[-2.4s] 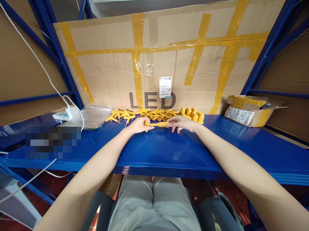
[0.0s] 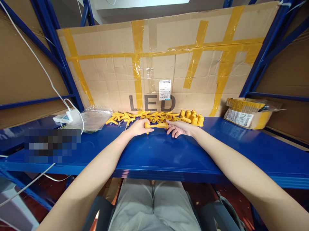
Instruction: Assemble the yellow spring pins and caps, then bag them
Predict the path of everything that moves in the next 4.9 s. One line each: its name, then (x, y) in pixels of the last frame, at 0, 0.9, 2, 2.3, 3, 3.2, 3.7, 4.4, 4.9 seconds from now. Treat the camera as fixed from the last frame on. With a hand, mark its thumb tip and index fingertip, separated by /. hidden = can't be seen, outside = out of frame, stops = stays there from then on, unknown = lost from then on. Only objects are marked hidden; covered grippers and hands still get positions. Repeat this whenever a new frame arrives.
yellow T-handled spring pin: (148, 126) (158, 114) hidden hidden hidden hidden hidden hidden hidden
yellow plastic cap: (162, 126) (169, 109) hidden hidden hidden hidden hidden hidden hidden
yellow plastic cap: hidden hidden hidden hidden (187, 110) (185, 114) (176, 117) (171, 121) (171, 121)
left hand: (155, 131)/(149, 126) (152, 126)/(150, 117) (151, 128)/(151, 123) (151, 128)/(150, 126) (151, 128)/(150, 128) (150, 128)/(149, 128) (128, 124)/(129, 122) (129, 126)/(133, 124) (129, 122)/(131, 119)
right hand: (164, 120)/(166, 129) (165, 110)/(170, 108) (177, 110)/(175, 107) unknown

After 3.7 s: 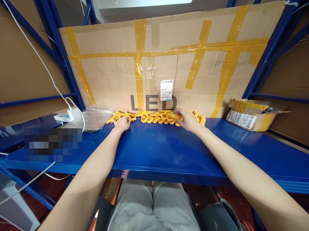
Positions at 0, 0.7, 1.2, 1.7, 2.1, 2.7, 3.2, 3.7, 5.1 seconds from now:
yellow T-handled spring pin: hidden (134, 122) (131, 119) (143, 121) (149, 125) stops
yellow plastic cap: (178, 117) (173, 121) (172, 122) (170, 124) (169, 128) (166, 128) (165, 129) (164, 126) (164, 126)
left hand: (129, 123)/(129, 122) (130, 126)/(134, 124) (130, 122)/(132, 119) (141, 121)/(145, 119) (145, 126)/(146, 124) (150, 129)/(151, 126) (151, 132)/(151, 129) stops
right hand: (177, 120)/(174, 114) (173, 124)/(169, 119) (172, 124)/(168, 119) (171, 126)/(166, 122) (170, 130)/(165, 126) (168, 130)/(163, 126) (165, 129)/(162, 126) (167, 129)/(166, 123) (166, 130)/(169, 127)

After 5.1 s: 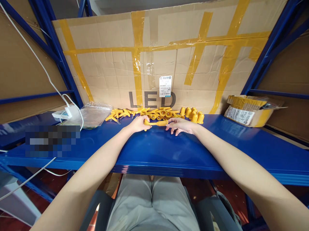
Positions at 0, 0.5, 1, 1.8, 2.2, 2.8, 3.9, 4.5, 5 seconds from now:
yellow T-handled spring pin: (149, 123) (148, 123) (148, 123) (148, 123) (148, 122) (156, 111) hidden hidden hidden
yellow plastic cap: (163, 123) (163, 123) (163, 123) (163, 123) (163, 122) (170, 111) hidden hidden hidden
yellow plastic cap: hidden hidden hidden hidden hidden hidden hidden (193, 122) (186, 123)
left hand: (151, 128)/(148, 124) (154, 127)/(149, 123) (155, 127)/(149, 123) (155, 126)/(149, 123) (154, 125)/(149, 121) (155, 120)/(153, 107) (153, 126)/(153, 119) (153, 126)/(153, 119) (153, 126)/(152, 123)
right hand: (165, 127)/(167, 124) (165, 125)/(167, 125) (165, 124)/(168, 126) (165, 123)/(168, 125) (166, 121)/(168, 124) (175, 108)/(177, 108) (175, 117)/(173, 108) (194, 120)/(190, 115) (185, 125)/(184, 122)

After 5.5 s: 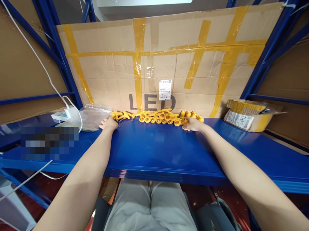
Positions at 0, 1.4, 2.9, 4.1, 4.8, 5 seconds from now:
yellow plastic cap: (185, 126) (176, 125) (164, 128) stops
left hand: (116, 123)/(114, 118) (146, 129)/(146, 130) (148, 131)/(146, 126) (148, 130)/(148, 126) stops
right hand: (184, 129)/(183, 125) (172, 129)/(175, 125) (167, 131)/(164, 125) (164, 122)/(165, 124) (167, 116)/(171, 130) (167, 116)/(169, 131)

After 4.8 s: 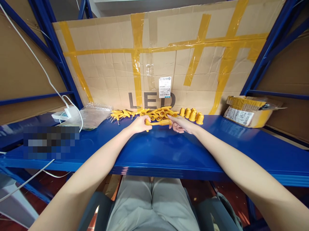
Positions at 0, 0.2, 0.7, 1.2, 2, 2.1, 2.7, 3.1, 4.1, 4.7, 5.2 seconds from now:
yellow T-handled spring pin: (149, 124) (149, 124) (149, 124) (149, 123) (149, 123) (149, 123) (149, 123) (148, 123) (153, 117) (173, 106) hidden
yellow plastic cap: (165, 123) (164, 123) (164, 124) (163, 123) (163, 124) (163, 123) (163, 124) (162, 124) (166, 115) (184, 107) (180, 112)
left hand: (150, 128)/(150, 124) (149, 128)/(150, 124) (150, 128)/(149, 123) (149, 127)/(148, 123) (149, 127)/(149, 123) (150, 127)/(149, 123) (153, 126)/(148, 122) (153, 127)/(148, 122) (156, 124)/(153, 112) (153, 125)/(153, 116) (153, 126)/(154, 117)
right hand: (166, 114)/(171, 128) (167, 114)/(169, 129) (165, 117)/(168, 127) (164, 118)/(166, 128) (164, 119)/(168, 128) (164, 118)/(168, 127) (164, 118)/(165, 128) (163, 125)/(165, 126) (168, 116)/(169, 114) (180, 110)/(183, 105) (178, 116)/(178, 112)

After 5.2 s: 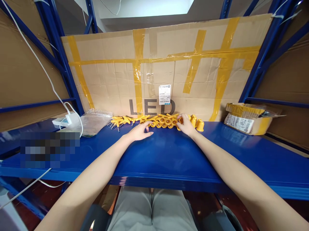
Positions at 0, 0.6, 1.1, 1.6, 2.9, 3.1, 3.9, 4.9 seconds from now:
yellow T-handled spring pin: hidden hidden hidden hidden hidden hidden (137, 125) (143, 131)
yellow plastic cap: hidden hidden hidden (192, 123) (189, 129) stops
left hand: (153, 133)/(154, 124) (153, 133)/(154, 124) (153, 133)/(153, 124) (152, 133)/(153, 125) (123, 127)/(122, 124) unknown
right hand: (178, 123)/(178, 119) (180, 121)/(177, 120) (193, 114)/(188, 111) (192, 124)/(189, 121) (188, 132)/(184, 126) stops

